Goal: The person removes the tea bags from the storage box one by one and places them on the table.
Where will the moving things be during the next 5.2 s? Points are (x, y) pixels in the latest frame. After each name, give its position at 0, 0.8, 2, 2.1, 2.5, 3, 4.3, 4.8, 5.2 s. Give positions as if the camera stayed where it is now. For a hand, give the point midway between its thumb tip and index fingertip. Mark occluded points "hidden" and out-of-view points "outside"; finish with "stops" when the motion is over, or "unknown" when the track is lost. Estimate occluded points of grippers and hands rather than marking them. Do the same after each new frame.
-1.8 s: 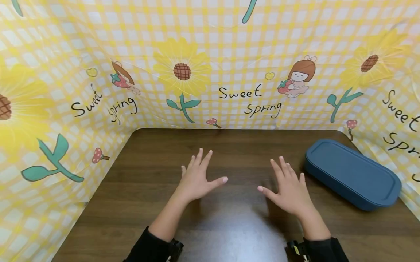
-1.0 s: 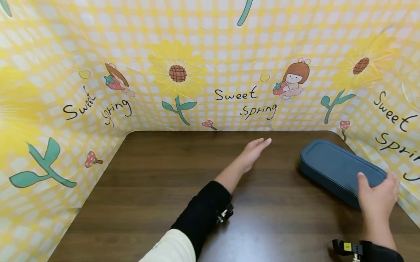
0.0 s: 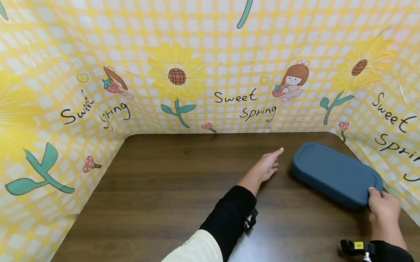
blue storage box: (335, 182) (306, 178) (252, 182) (249, 184) (243, 194) (240, 195) stops
blue box lid: (337, 172) (308, 169) (252, 174) (249, 177) (243, 188) (239, 191) (239, 191) (240, 188) (244, 185)
left hand: (273, 151) (266, 152) (213, 171) (209, 176) (201, 190) (199, 194) (197, 186) (196, 183) (198, 179)
right hand: (367, 189) (335, 177) (278, 175) (275, 178) (269, 187) (264, 188) (267, 185) (269, 183) (269, 178)

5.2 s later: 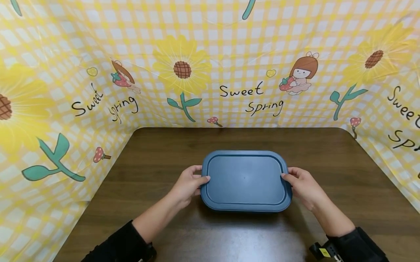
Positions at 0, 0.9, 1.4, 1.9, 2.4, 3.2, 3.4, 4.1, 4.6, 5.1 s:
blue storage box: (243, 188) (243, 188) (243, 188) (243, 188) (243, 188) (243, 188) (243, 188) (243, 188) (242, 186) (239, 178)
blue box lid: (247, 180) (212, 146) (174, 152) (170, 157) (170, 160) stops
left hand: (202, 172) (172, 148) (142, 157) (135, 162) (136, 172) (144, 164) (175, 160) (202, 174) (202, 173) (201, 160)
right hand: (272, 174) (280, 167) (294, 177) (299, 183) (298, 183) (298, 183) (296, 182) (294, 185) (295, 186) (275, 171)

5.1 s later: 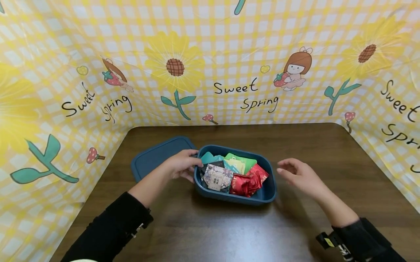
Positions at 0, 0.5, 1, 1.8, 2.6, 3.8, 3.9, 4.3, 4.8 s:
red foil tea packet: (242, 185) (242, 184) (241, 183) (285, 168) (307, 191) (301, 186) stops
red foil tea packet: (255, 180) (255, 180) (255, 180) (255, 180) (255, 180) (248, 193) (248, 192) (249, 193) (265, 182)
right hand: (270, 168) (231, 176) (227, 179) (277, 160) (300, 177) (239, 188) (240, 190) (240, 190) (255, 176)

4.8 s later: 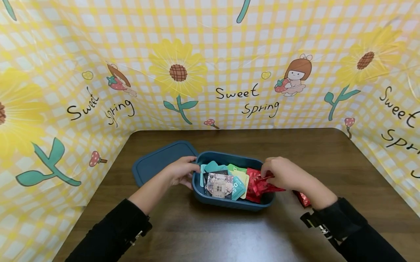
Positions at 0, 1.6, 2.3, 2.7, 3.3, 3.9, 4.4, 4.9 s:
red foil tea packet: (268, 185) hidden (332, 191) stops
pale floral tea sachet: (219, 186) (219, 186) (219, 186) (216, 189) (219, 189) (230, 182) (270, 164) (318, 168)

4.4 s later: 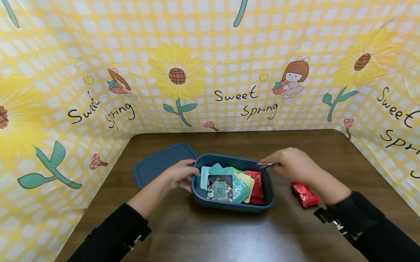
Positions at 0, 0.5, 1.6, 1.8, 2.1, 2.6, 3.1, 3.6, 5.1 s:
pale floral tea sachet: (268, 164) (317, 169) (310, 175) stops
dark tea sachet with green label: (220, 188) (220, 188) (220, 188) (220, 188) (220, 188) (220, 192) (223, 191) (262, 168) (322, 189)
right hand: (258, 165) (308, 172) (289, 170) (257, 166) (219, 176) (212, 193) (217, 191) (255, 171) (313, 188)

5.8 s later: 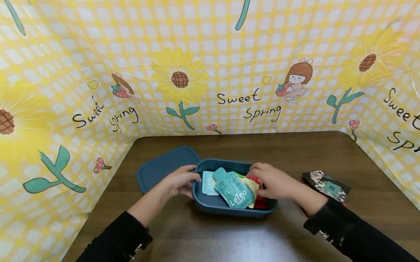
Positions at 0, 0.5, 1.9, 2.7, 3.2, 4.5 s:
teal LeTea pouch: (234, 189) (230, 189) (303, 152) (331, 188) (332, 189) (336, 193)
right hand: (245, 184) (228, 190) (304, 161) (323, 197) (323, 192) (225, 194)

